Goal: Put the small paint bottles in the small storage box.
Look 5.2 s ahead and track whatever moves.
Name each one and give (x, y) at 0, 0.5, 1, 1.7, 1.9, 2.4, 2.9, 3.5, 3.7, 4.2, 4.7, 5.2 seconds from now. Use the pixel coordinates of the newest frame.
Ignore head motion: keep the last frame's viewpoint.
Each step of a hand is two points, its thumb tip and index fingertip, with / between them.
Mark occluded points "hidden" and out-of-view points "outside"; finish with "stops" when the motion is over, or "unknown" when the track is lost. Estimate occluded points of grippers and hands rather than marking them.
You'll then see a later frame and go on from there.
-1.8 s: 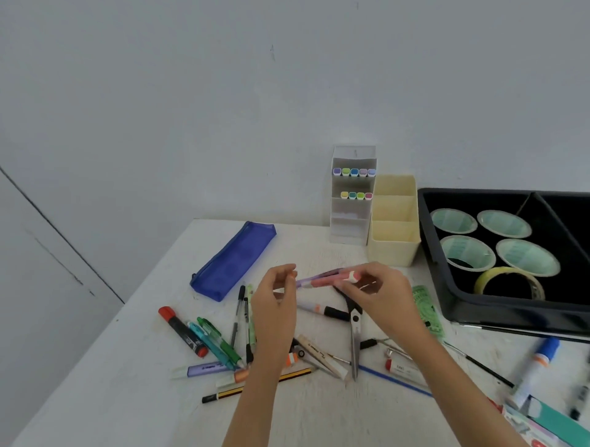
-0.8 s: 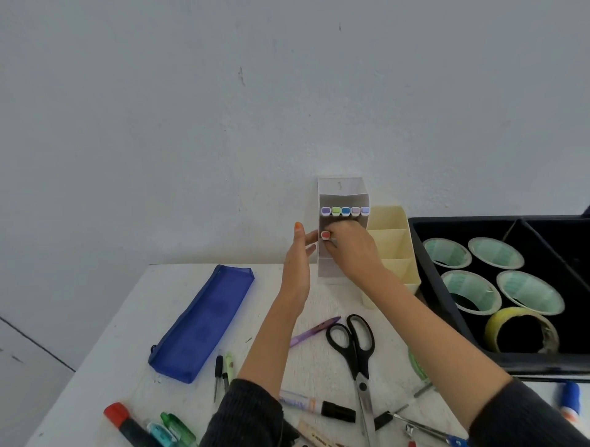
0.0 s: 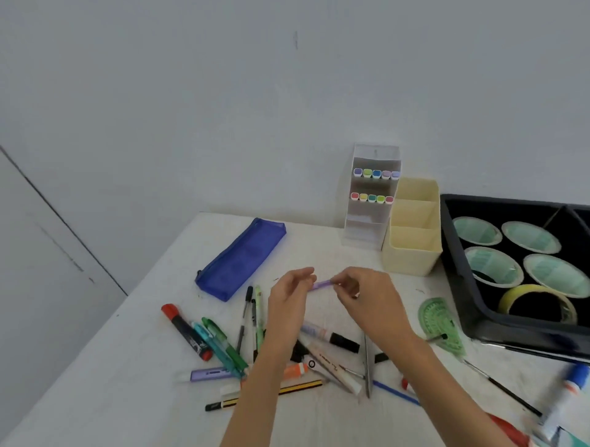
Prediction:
beige highlighter: (334, 369) (320, 354) (324, 350) (326, 365) (332, 359) (365, 283) (394, 231) (381, 226) (381, 226) (382, 221) stops
purple highlighter: (208, 374) (208, 374) (208, 374) (247, 361) (259, 342) (320, 259) (363, 215) (368, 221) (370, 221) stops
left hand: (310, 280)/(318, 269) (288, 348)/(300, 333) (216, 387)/(224, 367) (241, 363)/(252, 342) (260, 344)/(266, 325) (324, 266)/(326, 255) (362, 217)/(367, 211) (365, 222)/(375, 215) (367, 223)/(376, 216) (369, 228)/(382, 208) (312, 302)/(319, 293) (249, 347)/(257, 334)
right hand: (335, 282)/(329, 277) (324, 364)/(325, 351) (328, 344)/(336, 324) (330, 339)/(330, 334) (336, 334)/(339, 326) (378, 274)/(381, 268) (391, 231)/(391, 222) (393, 217)/(388, 215) (386, 247)/(385, 236) (391, 232)/(388, 214) (337, 325)/(330, 320) (291, 384)/(290, 365)

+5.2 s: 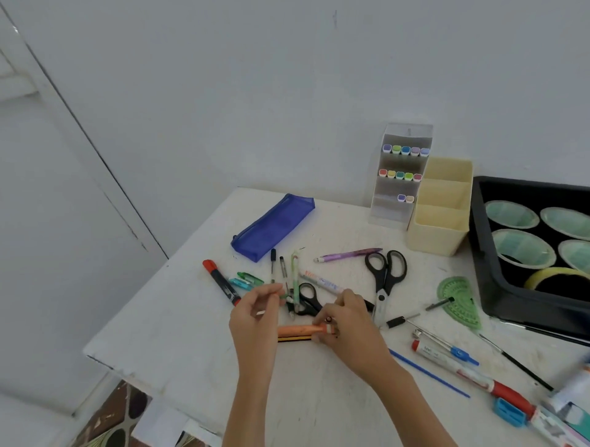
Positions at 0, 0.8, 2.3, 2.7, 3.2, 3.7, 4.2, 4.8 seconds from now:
orange highlighter: (300, 330) (400, 223) (393, 196) stops
teal staple box: (577, 417) (577, 417) (577, 417) (577, 417) (577, 417) outside (558, 356) (389, 242)
white and red staple box: (557, 430) (557, 430) (557, 430) (557, 430) (557, 430) (580, 446) (502, 358) (364, 229)
left hand: (274, 293)/(281, 282) (330, 252)/(338, 244) (406, 247)/(417, 234) (453, 308)/(474, 309) (554, 414)/(555, 396) outside/(571, 415) (523, 385)/(492, 330) (368, 245)/(358, 219)
right hand: (309, 332)/(309, 317) (403, 231)/(407, 216) (426, 253)/(420, 242) (513, 334)/(499, 320) outside outside (569, 373)/(582, 325) (387, 247)/(395, 233)

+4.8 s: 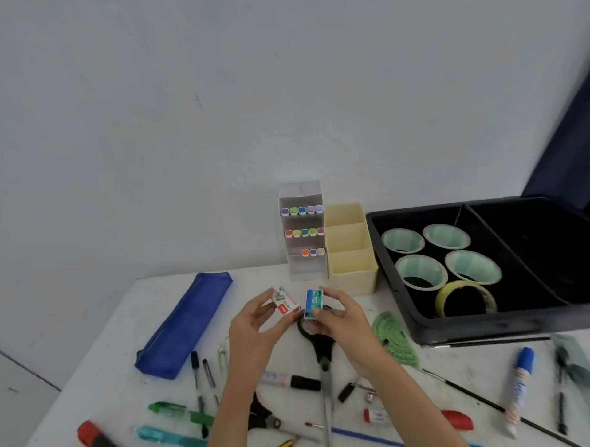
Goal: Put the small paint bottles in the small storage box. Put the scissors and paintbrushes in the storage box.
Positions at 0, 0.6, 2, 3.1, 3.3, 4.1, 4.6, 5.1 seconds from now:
teal staple box: (314, 303) (298, 263) stops
white and red staple box: (285, 301) (269, 286) (306, 263) stops
white marker with blue cap: (519, 390) (519, 390) (519, 390) (518, 373) (522, 382) (504, 432) (403, 289) (366, 226)
white marker with red cap: (415, 418) (415, 418) (415, 418) (415, 418) (415, 418) (429, 394) (363, 302) (345, 230)
left hand: (294, 317)/(277, 290) (273, 297)/(263, 274) (282, 279)/(287, 266) (448, 392)/(469, 388) (455, 403)/(479, 401) (435, 403)/(425, 378) (369, 296)/(360, 277) (354, 229)/(350, 216)
right hand: (313, 311)/(317, 292) (302, 263)/(299, 265) (308, 263)/(306, 263) (501, 387)/(501, 378) (525, 401)/(517, 379) (476, 397)/(472, 408) (402, 280)/(415, 246) (368, 228)/(379, 214)

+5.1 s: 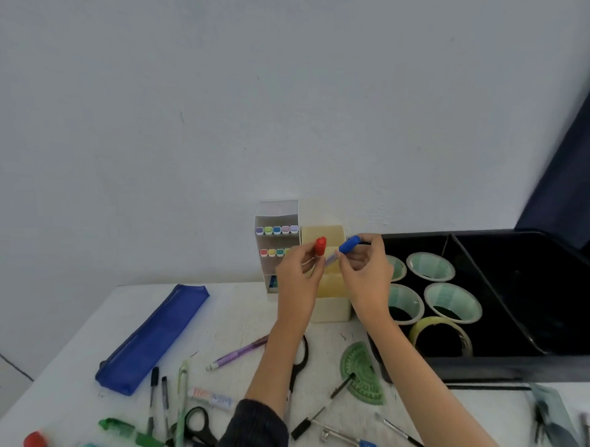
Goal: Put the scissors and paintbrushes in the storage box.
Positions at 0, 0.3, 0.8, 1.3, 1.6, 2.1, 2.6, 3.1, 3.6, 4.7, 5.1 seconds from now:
white marker with blue cap: (339, 252) (342, 255) (335, 261) (331, 263) stops
white marker with red cap: (316, 254) (333, 250) (327, 264) stops
black marker with red cap: (35, 441) (35, 441) (35, 441) (35, 441) (35, 441) outside (75, 431) (196, 316) (306, 250) (310, 262) (311, 265)
white marker with black cap: (217, 400) (217, 400) (217, 400) (217, 400) (217, 400) (217, 400) (235, 402) (262, 347) (338, 244) (337, 262) (337, 262)
left hand: (325, 254)/(322, 240) (335, 255)/(336, 242) (317, 274)/(316, 248) (262, 332)/(263, 303) (204, 412)/(204, 379) outside (78, 433)/(48, 438) (201, 322)/(213, 327) (313, 252)/(308, 243) (319, 274)/(318, 245) (302, 337)/(300, 314)
right hand: (341, 254)/(352, 240) (338, 263)/(344, 249) (339, 269)/(336, 249) (294, 308)/(281, 302) (237, 403)/(214, 409) outside (253, 429)/(251, 403) (265, 345)/(267, 337) (341, 241)/(346, 232) (352, 272)/(348, 250) (343, 342)/(323, 336)

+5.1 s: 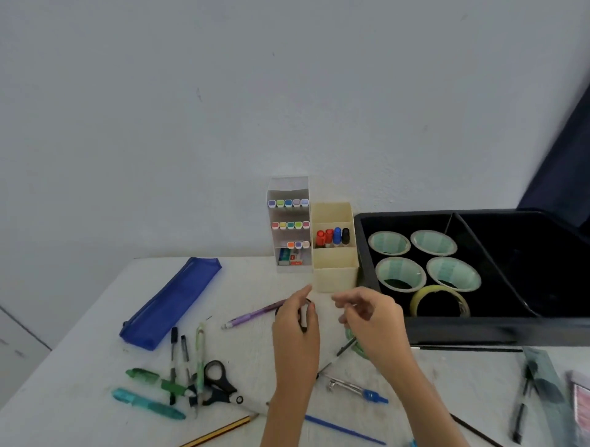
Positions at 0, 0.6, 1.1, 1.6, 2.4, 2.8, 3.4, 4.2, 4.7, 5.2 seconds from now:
large black scissors: (303, 318) (290, 355) (297, 337) (304, 302) (365, 152) (363, 171) (353, 204) stops
small black scissors: (230, 395) (219, 389) (245, 378) (284, 309) (346, 163) (342, 167) (340, 213) stops
long black paintbrush: (470, 429) (470, 429) (470, 429) (470, 429) (470, 429) (470, 429) (470, 429) (470, 429) (470, 429) (482, 442)
left hand: (312, 302)/(310, 282) (250, 383)/(235, 386) (257, 379)/(228, 373) (289, 316)/(284, 305) (345, 178)/(353, 158) (333, 180)/(341, 163) (329, 215)/(336, 203) (365, 300)/(377, 287) (375, 396)/(391, 387) (389, 421)/(404, 409)
right hand: (350, 306)/(332, 300) (282, 361)/(299, 330) (289, 347)/(298, 333) (306, 289)/(303, 303) (360, 151)/(365, 149) (359, 171)/(365, 170) (350, 210)/(351, 207) (404, 292)/(397, 278) (456, 399)/(445, 382) (463, 421)/(456, 415)

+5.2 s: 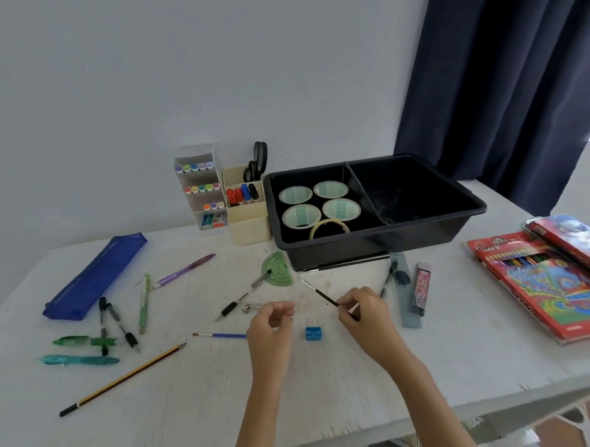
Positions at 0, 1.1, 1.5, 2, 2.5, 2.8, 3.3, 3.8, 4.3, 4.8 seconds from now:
long black paintbrush: (348, 312) (414, 296) (353, 283) (324, 304) (314, 325) (306, 329) (276, 366) (245, 359) (214, 289) (250, 128)
black paintbrush: (346, 264) (359, 274) (334, 284) (307, 303) (300, 321) (296, 326) (269, 363) (234, 351) (208, 281) (249, 129)
blue paintbrush: (238, 335) (238, 335) (238, 335) (238, 335) (241, 341) (228, 343) (244, 349) (218, 337) (204, 265) (246, 118)
left hand: (285, 313)/(294, 302) (341, 300)/(348, 286) (337, 283)/(334, 281) (256, 301)/(258, 293) (237, 335)/(238, 344) (234, 343)/(231, 355) (242, 345)/(246, 339) (225, 326)/(228, 322) (203, 262)/(207, 253) (210, 209)/(216, 206)
right hand: (339, 304)/(335, 301) (397, 286)/(392, 277) (340, 279)/(330, 270) (309, 299)/(303, 294) (301, 321)/(294, 316) (298, 329)/(292, 325) (259, 350)/(248, 351) (229, 345)/(217, 347) (205, 278)/(199, 279) (239, 134)/(242, 132)

